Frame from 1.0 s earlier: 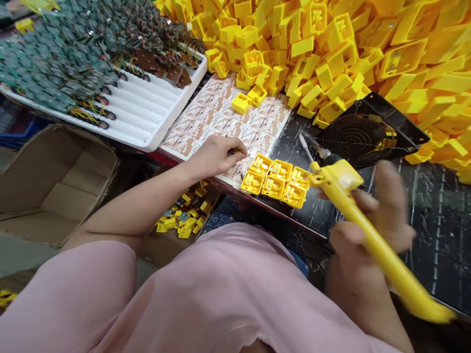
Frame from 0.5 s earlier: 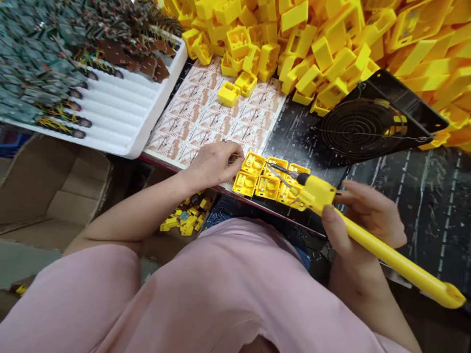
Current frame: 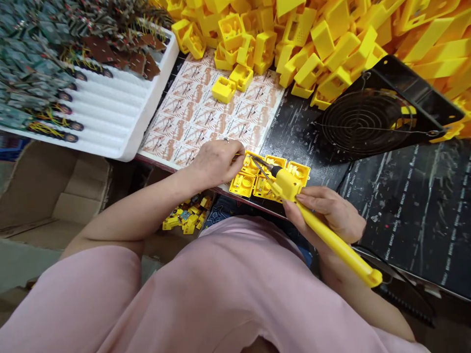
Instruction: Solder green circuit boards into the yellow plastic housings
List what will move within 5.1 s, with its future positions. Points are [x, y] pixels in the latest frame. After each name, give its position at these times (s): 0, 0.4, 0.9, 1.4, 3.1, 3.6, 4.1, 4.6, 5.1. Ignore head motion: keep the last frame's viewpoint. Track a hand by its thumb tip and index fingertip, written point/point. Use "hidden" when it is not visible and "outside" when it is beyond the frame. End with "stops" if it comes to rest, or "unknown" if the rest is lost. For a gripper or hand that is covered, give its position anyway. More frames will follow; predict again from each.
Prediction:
yellow soldering gun: [309, 216] [333, 218] [326, 216] [315, 219] hidden hidden [345, 208] [366, 199] [319, 206]
wired green circuit board: hidden hidden hidden hidden hidden [67, 8] [204, 80] [181, 29] [193, 112]
bunch of wired green circuit boards: hidden hidden hidden hidden hidden [74, 23] [200, 114] [193, 126] [193, 126]
left hand: [239, 156]/[239, 155] [240, 157]/[240, 155] [239, 156]/[241, 156] [235, 163]/[236, 165] [150, 48]/[153, 40] outside [196, 77]/[207, 84] [175, 13]/[176, 48] [202, 141]/[199, 123]
right hand: [285, 196]/[296, 202] [297, 198]/[308, 204] [297, 199]/[312, 193] [283, 206]/[299, 208] unknown

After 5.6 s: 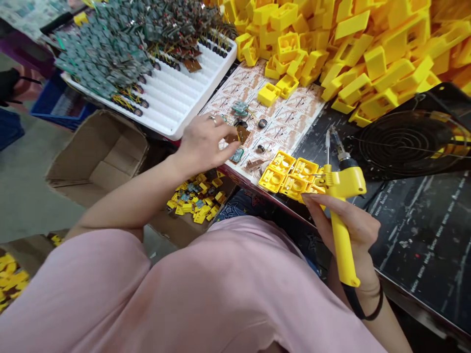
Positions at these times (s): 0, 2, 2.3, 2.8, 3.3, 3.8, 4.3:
yellow soldering gun: [340, 211] hidden [333, 242] [350, 246] [334, 241] [368, 243] [355, 235]
wired green circuit board: [237, 153] hidden hidden hidden hidden hidden [253, 170]
left hand: [236, 140]/[233, 136] [262, 172]/[256, 175] [262, 173]/[256, 174] [263, 173]/[257, 174] [264, 172]/[257, 173] [264, 175]/[258, 173] [248, 163]/[245, 159]

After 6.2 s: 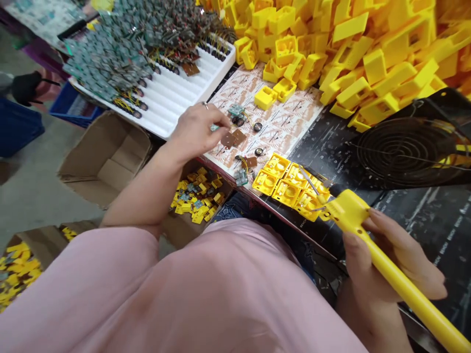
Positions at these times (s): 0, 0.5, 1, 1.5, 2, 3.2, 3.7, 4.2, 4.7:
yellow soldering gun: hidden [366, 241] [409, 210] [338, 206] [365, 224] [439, 290] [393, 253] [373, 246] [393, 257]
wired green circuit board: [230, 139] [223, 59] [298, 164] [285, 201] [302, 205] hidden hidden hidden hidden
left hand: [224, 131]/[227, 131] [241, 54]/[219, 53] [321, 159]/[310, 163] [307, 189]/[298, 196] [298, 214]/[320, 177] [275, 163]/[278, 162] [284, 172]/[279, 172] [284, 172]/[277, 173] [283, 174]/[281, 170]

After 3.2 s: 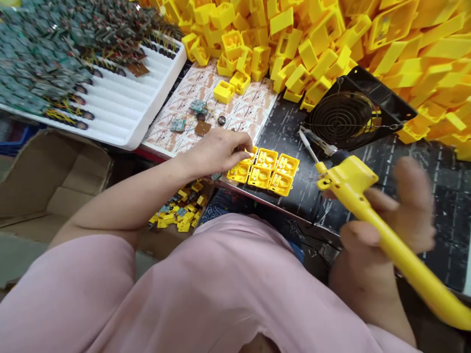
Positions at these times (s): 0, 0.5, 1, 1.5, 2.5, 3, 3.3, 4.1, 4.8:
yellow soldering gun: [372, 218] [344, 202] [330, 201] [345, 205] [336, 201] [325, 202] [317, 198] [311, 182] [307, 170]
left hand: [244, 151]/[247, 151] [254, 158]/[251, 160] [254, 158]/[250, 161] [254, 160]/[253, 158] [256, 151]/[256, 156] [257, 149]/[254, 155] [257, 149]/[253, 155] [263, 151]/[255, 154] [262, 193]/[280, 157]
right hand: [344, 213]/[382, 166] [317, 192]/[340, 169] [298, 191]/[311, 198] [311, 195]/[322, 187] [312, 190]/[344, 167] [300, 188]/[311, 188] [294, 186]/[306, 194] unknown

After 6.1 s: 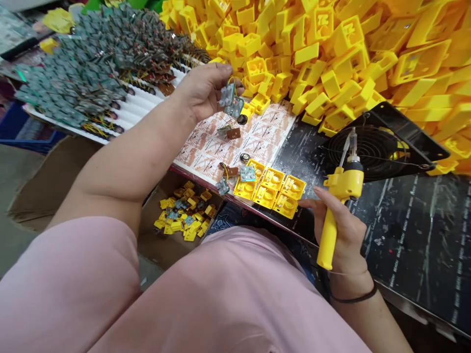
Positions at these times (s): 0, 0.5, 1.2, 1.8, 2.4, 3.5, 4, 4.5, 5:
yellow soldering gun: [335, 201] [318, 152] [313, 121] [335, 164] [403, 273] [321, 267] [350, 278] [353, 267] [331, 271]
bunch of wired green circuit boards: [230, 106] [282, 111] [227, 115] stops
wired green circuit board: hidden [276, 155] [283, 130] [289, 165] hidden hidden hidden hidden hidden
left hand: [246, 70]/[232, 73] [280, 60]/[290, 66] [271, 135]/[284, 129] [259, 137]/[262, 128] [265, 184]/[265, 183] [255, 191]/[248, 191] [255, 192]/[249, 192] [255, 192]/[254, 191] [254, 192]/[250, 193]
right hand: [310, 203]/[311, 189] [275, 164]/[298, 147] [279, 139]/[287, 124] [286, 174]/[302, 160] [383, 280]/[449, 221] [297, 247]/[308, 259] [313, 256]/[317, 258] [323, 240]/[355, 229] [300, 253]/[311, 258]

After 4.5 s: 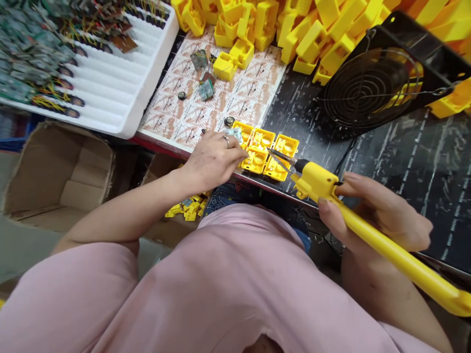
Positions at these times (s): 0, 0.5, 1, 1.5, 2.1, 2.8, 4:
yellow soldering gun: [346, 214] [322, 223] [345, 222] [347, 217] [343, 208] [330, 213] [368, 180]
left hand: [242, 157]/[243, 159] [241, 158]/[238, 162] [245, 159]/[241, 161] [247, 157]/[239, 162] [246, 147]/[243, 151] [249, 147]/[242, 154] outside/[207, 15]
right hand: [315, 195]/[349, 170] [292, 212]/[301, 213] [318, 212]/[320, 215] [316, 198]/[329, 174] [313, 193]/[336, 174] [300, 192]/[310, 199] [330, 176]/[384, 145]

